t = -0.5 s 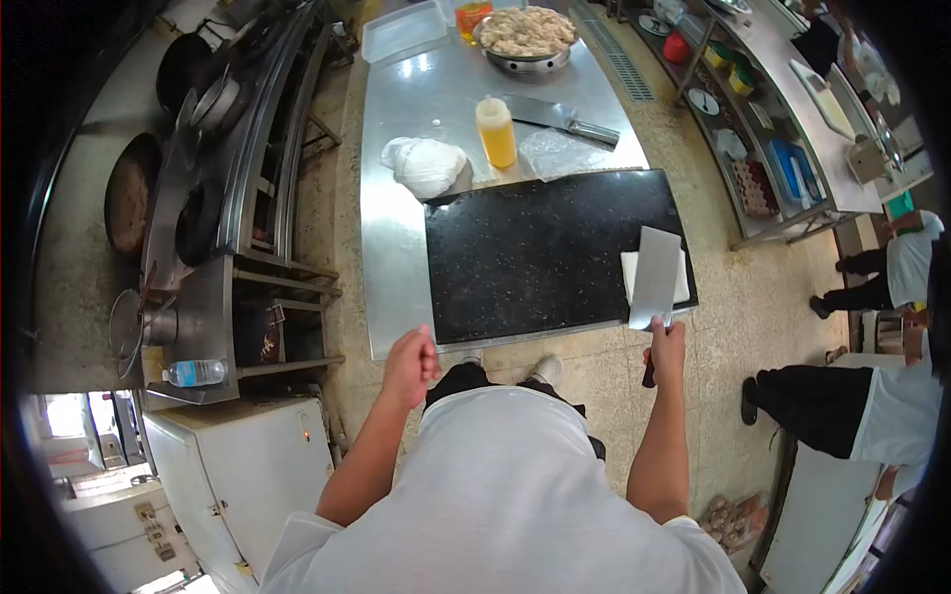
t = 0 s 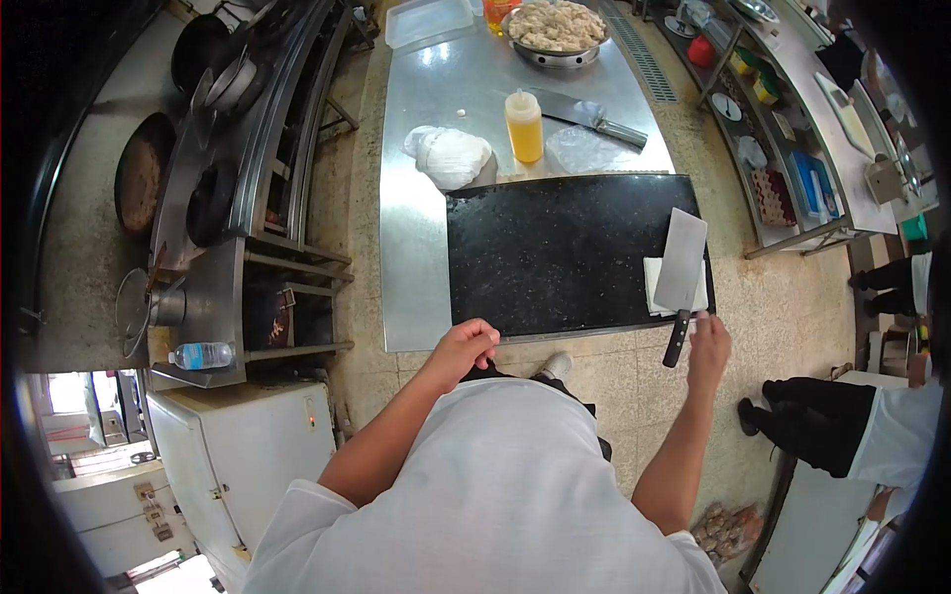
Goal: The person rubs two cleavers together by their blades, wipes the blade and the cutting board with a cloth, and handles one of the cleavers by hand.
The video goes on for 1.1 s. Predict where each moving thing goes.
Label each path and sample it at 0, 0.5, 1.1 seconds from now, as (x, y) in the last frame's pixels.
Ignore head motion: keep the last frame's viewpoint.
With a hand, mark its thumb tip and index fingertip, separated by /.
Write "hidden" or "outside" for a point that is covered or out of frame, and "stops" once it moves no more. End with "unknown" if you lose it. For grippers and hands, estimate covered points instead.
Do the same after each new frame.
left hand: (495, 333)/(496, 342) (517, 338)/(513, 347) (513, 340)/(514, 346)
right hand: (698, 312)/(696, 330) (679, 589)/(707, 575) (746, 573)/outside

